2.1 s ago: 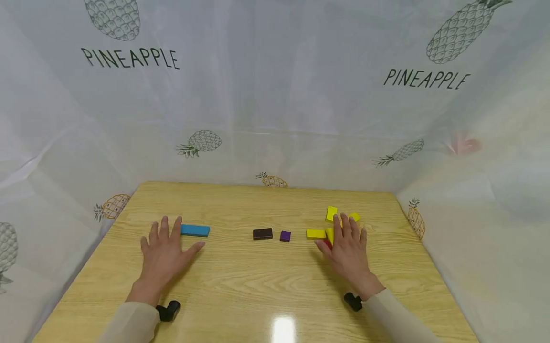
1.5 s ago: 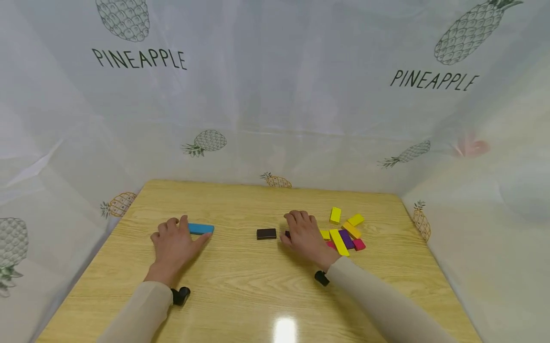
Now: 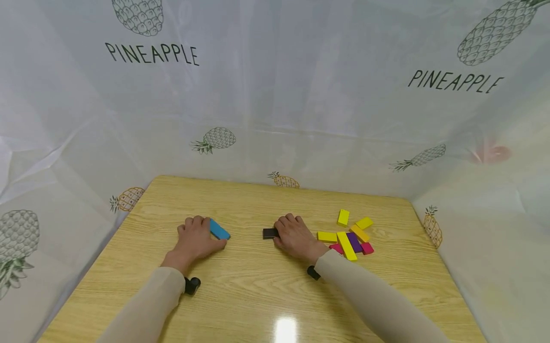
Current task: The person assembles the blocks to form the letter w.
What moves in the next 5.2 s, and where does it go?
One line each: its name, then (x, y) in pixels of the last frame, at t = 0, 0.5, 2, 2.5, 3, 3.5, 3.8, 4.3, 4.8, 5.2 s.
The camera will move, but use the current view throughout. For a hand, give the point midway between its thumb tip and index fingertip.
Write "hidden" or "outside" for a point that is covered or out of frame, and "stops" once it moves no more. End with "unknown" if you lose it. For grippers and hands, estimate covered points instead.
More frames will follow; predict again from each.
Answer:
long blue block: (218, 230) (237, 244) (243, 249) stops
black rectangular block: (272, 233) (272, 233) (271, 232) (267, 240) (267, 240) (267, 238) (261, 230) (246, 220) (239, 221) (238, 221)
left hand: (215, 232) (237, 245) (241, 253) stops
right hand: (277, 236) (276, 236) (275, 238) (273, 246) (268, 241) (268, 240) (263, 232) (247, 221) (239, 222) (238, 220)

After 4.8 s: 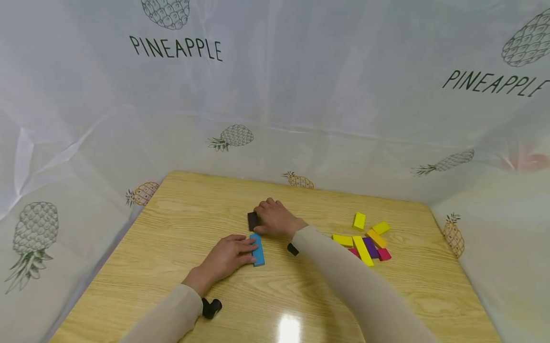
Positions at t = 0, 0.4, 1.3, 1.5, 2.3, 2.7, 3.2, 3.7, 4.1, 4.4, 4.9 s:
right hand: (254, 222) (253, 219) (253, 225) (253, 225) (263, 223) (277, 228) (303, 237) (313, 243) (316, 243) (316, 243) (307, 247)

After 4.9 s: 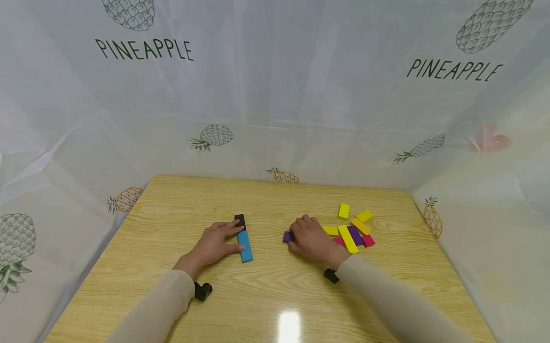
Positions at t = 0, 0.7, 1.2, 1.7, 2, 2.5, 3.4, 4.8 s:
small purple square block: (289, 237) (266, 255) (258, 263) stops
right hand: (292, 240) (270, 259) (260, 267) (260, 268) (260, 268) (260, 267) (314, 236) (325, 231)

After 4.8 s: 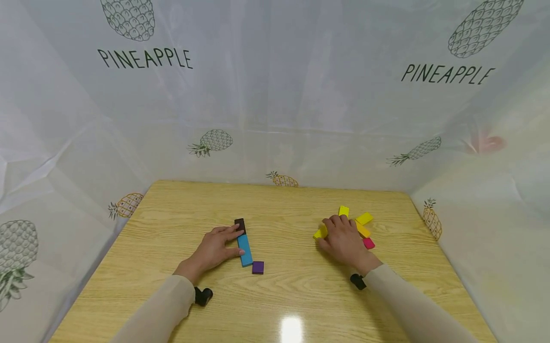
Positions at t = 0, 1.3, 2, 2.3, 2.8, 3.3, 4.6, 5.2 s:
yellow rectangular block: (322, 232) (312, 231) (285, 240) (277, 247) (273, 252) stops
right hand: (324, 234) (317, 240) (289, 247) (280, 254) (276, 258) (274, 258) (274, 259) (282, 244)

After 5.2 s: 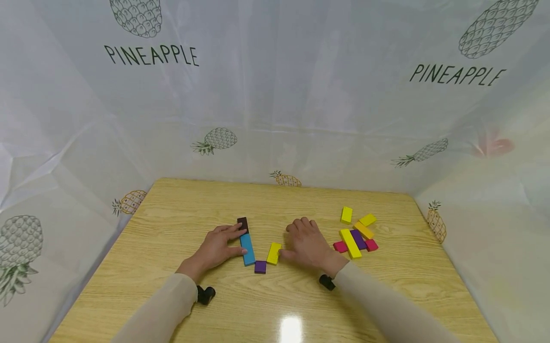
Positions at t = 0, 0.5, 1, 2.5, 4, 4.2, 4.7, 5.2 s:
yellow rectangular block: (346, 214) (346, 214) (346, 214) (347, 214) (291, 223) (285, 226) (281, 227) (281, 228)
right hand: (285, 244) (322, 219) (347, 215) (351, 219) (296, 228) (290, 230) stops

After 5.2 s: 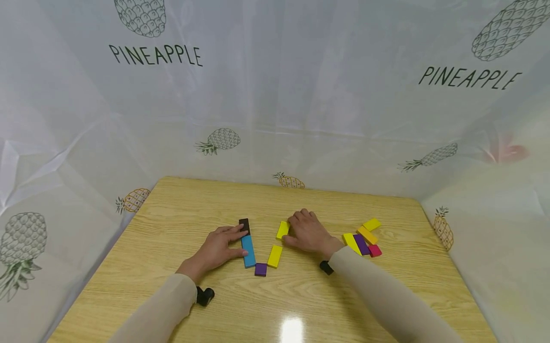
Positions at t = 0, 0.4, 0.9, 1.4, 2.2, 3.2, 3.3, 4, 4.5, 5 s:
right hand: (288, 232) (286, 236) (287, 237) (285, 237) (285, 238) (287, 234) (288, 234) (297, 233) (303, 235) (313, 234)

